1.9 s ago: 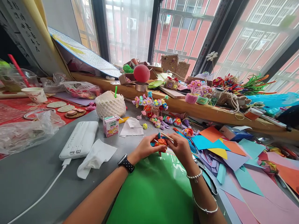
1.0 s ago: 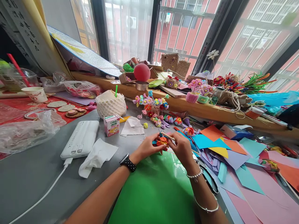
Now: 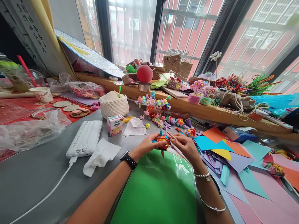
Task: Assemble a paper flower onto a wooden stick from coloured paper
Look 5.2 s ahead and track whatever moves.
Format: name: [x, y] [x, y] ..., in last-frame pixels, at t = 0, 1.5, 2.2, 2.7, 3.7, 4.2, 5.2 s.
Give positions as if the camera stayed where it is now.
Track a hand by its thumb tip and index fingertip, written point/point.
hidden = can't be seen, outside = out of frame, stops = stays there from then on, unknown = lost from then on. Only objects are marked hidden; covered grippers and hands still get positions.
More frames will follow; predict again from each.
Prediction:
orange, yellow and blue paper flower: [163, 141] [166, 140] [160, 134] [158, 134] [164, 134] [162, 133] [161, 138]
thin wooden stick: [172, 136] [180, 133] [168, 141] [170, 139] [172, 136] [174, 139] [198, 151]
left hand: [166, 143]/[168, 137] [166, 140]/[164, 134] [165, 136]/[164, 131] [164, 136]/[163, 130] [166, 143]/[161, 124] [166, 143]/[164, 129] [167, 148]/[166, 133]
right hand: [171, 140]/[167, 139] [174, 136]/[173, 137] [168, 141]/[166, 140] [167, 141]/[166, 140] [167, 141]/[168, 140] [169, 140]/[167, 141] [165, 146]/[165, 146]

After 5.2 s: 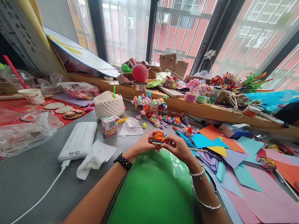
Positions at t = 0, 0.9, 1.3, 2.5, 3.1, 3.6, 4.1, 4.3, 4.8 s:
thin wooden stick: [194, 149] [193, 146] [193, 146] [193, 149] [192, 146] [191, 143] [191, 143] [189, 144] [188, 142]
left hand: [163, 148]/[162, 133] [159, 142]/[159, 141] [159, 142]/[160, 142] [158, 139]/[160, 135] [157, 132]/[152, 121] [157, 132]/[156, 125] [157, 133]/[156, 126] [155, 129]/[158, 127] [154, 132]/[157, 133]
right hand: [161, 145]/[162, 145] [162, 142]/[160, 142] [162, 142]/[160, 143] [161, 142]/[167, 145] [157, 145]/[163, 145] [158, 143]/[164, 144] [157, 144]/[164, 144] [156, 147]/[162, 146] [155, 147]/[160, 146]

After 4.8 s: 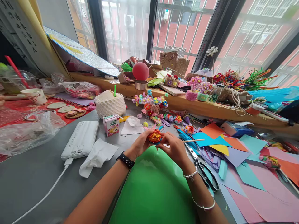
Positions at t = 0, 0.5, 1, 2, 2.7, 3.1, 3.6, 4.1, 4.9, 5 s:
orange, yellow and blue paper flower: [155, 137] [155, 137] [155, 137] [155, 136] [155, 136] [155, 136] [153, 135] [158, 141] [162, 133] [162, 133]
thin wooden stick: [189, 141] [189, 140] [189, 141] [190, 140] [191, 140] [191, 140] [166, 141] [167, 139] [171, 133] [171, 133]
left hand: [155, 130]/[159, 131] [154, 130]/[160, 133] [154, 130]/[160, 133] [155, 130]/[161, 133] [155, 130]/[161, 132] [155, 130]/[161, 132] [153, 128]/[159, 130] [158, 129]/[167, 137] [162, 144]/[162, 125] [162, 143]/[162, 126]
right hand: [156, 145]/[161, 145] [156, 144]/[162, 144] [156, 143]/[162, 144] [156, 143]/[162, 143] [156, 142]/[162, 143] [157, 142]/[162, 143] [157, 143]/[163, 140] [157, 147]/[159, 132] [163, 141]/[166, 129] [163, 140]/[166, 128]

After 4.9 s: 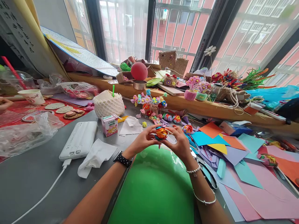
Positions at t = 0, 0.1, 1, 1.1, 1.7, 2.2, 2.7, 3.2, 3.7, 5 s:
orange, yellow and blue paper flower: [161, 133] [161, 133] [162, 134] [162, 134] [161, 134] [161, 133] [157, 127] [161, 133] [161, 139] [160, 137]
left hand: [161, 143]/[161, 125] [160, 143]/[161, 126] [161, 141]/[160, 128] [161, 141]/[160, 129] [160, 140]/[160, 128] [160, 139]/[160, 126] [157, 133]/[156, 124] [158, 134]/[155, 124] [161, 139]/[162, 136] [162, 139]/[161, 136]
right hand: [162, 140]/[165, 128] [162, 140]/[164, 128] [163, 140]/[165, 130] [163, 140]/[165, 131] [162, 140]/[164, 131] [162, 140]/[165, 129] [167, 137]/[168, 128] [167, 135]/[167, 138] [166, 135]/[167, 139] [166, 136]/[165, 139]

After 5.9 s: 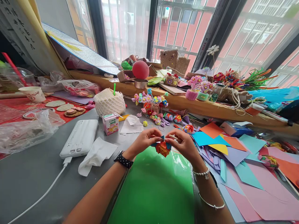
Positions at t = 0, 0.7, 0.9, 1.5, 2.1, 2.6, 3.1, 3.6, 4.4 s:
orange, yellow and blue paper flower: [163, 147] [162, 154] [163, 158] [162, 153] stops
thin wooden stick: [172, 138] [170, 143] [169, 145] [173, 142] [175, 142] [177, 143] [179, 138] stops
left hand: [163, 139]/[161, 139] [163, 144]/[162, 144] [164, 147]/[162, 145] [163, 143]/[162, 143] stops
right hand: [166, 139]/[166, 138] [164, 145]/[167, 143] [164, 148]/[167, 146] [164, 144]/[167, 142] [165, 145]/[168, 142] [164, 147]/[167, 145] [164, 144]/[168, 142] [163, 147]/[168, 145] [163, 145]/[167, 145]

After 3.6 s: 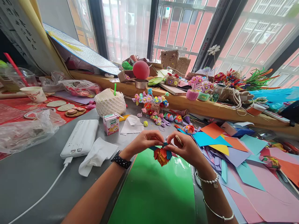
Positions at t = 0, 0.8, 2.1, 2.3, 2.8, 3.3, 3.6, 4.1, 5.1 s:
orange, yellow and blue paper flower: [163, 155] [162, 153] [162, 149] [162, 149] [162, 149] [164, 138] [166, 137] [165, 139] [163, 134]
thin wooden stick: [178, 140] [179, 139] [177, 138] [177, 138] [176, 138] [182, 134] [182, 133] [185, 135] [184, 136]
left hand: [163, 144]/[163, 144] [163, 144]/[162, 144] [164, 142]/[162, 140] [163, 141]/[161, 140] [161, 140]/[162, 140] [161, 134]/[160, 125] [163, 139]/[162, 126] [165, 141]/[163, 132] [161, 141]/[159, 118]
right hand: [164, 147]/[168, 146] [164, 145]/[168, 146] [166, 141]/[167, 142] [166, 141]/[167, 142] [167, 141]/[167, 143] [172, 133]/[173, 135] [173, 132]/[173, 132] [171, 134]/[170, 134] [172, 134]/[167, 129]

